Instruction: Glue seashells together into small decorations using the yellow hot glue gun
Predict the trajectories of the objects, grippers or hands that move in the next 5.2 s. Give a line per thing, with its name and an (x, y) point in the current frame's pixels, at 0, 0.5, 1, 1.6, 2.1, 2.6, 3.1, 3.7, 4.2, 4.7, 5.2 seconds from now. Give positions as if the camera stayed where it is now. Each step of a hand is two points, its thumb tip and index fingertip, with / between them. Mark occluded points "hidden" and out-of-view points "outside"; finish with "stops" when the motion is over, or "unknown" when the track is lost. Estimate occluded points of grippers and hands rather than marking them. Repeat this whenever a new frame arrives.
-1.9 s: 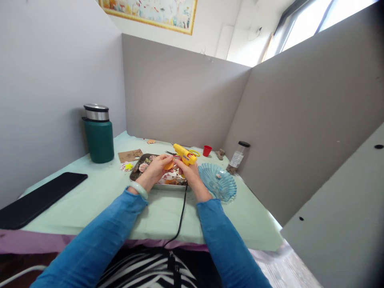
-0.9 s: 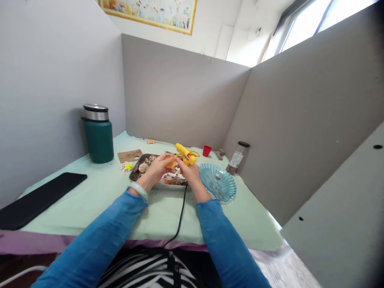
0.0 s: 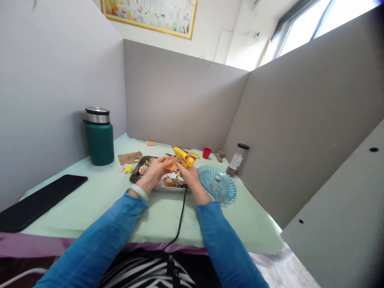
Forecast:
orange seashell decoration: (170, 165) (167, 162) (165, 160) stops
left hand: (176, 160)/(174, 160) (173, 157)/(168, 157) (171, 157)/(166, 156) stops
right hand: (176, 162)/(177, 165) (181, 159)/(180, 165) (179, 161)/(181, 170) stops

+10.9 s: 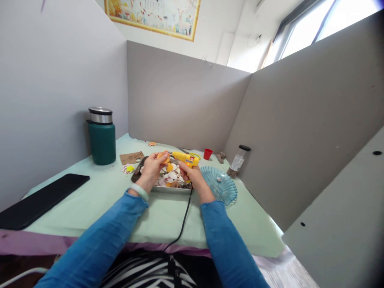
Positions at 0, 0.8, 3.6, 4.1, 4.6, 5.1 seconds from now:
orange seashell decoration: (164, 158) (168, 162) (174, 165) (174, 164) (171, 165) (169, 166)
left hand: (170, 154)/(165, 154) (174, 157)/(168, 156) (180, 161)/(178, 159) (181, 161)/(178, 159) (176, 158)/(173, 158) (174, 156)/(172, 159)
right hand: (179, 162)/(182, 171) (177, 164)/(179, 166) (181, 160)/(182, 165) (181, 160)/(181, 163) stops

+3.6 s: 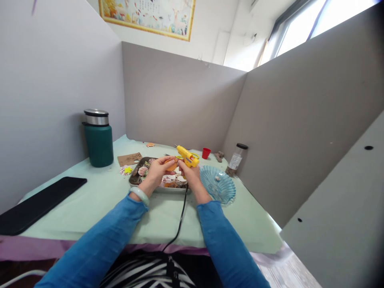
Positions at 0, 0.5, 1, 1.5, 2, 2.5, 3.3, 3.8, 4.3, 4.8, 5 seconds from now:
orange seashell decoration: (172, 166) (172, 164) (168, 165) (167, 166) (168, 166) (164, 164) (162, 161) stops
left hand: (177, 161)/(176, 159) (178, 161)/(175, 159) (173, 158)/(171, 158) (171, 156)/(170, 159) (172, 157)/(170, 160) (168, 155)/(165, 156) stops

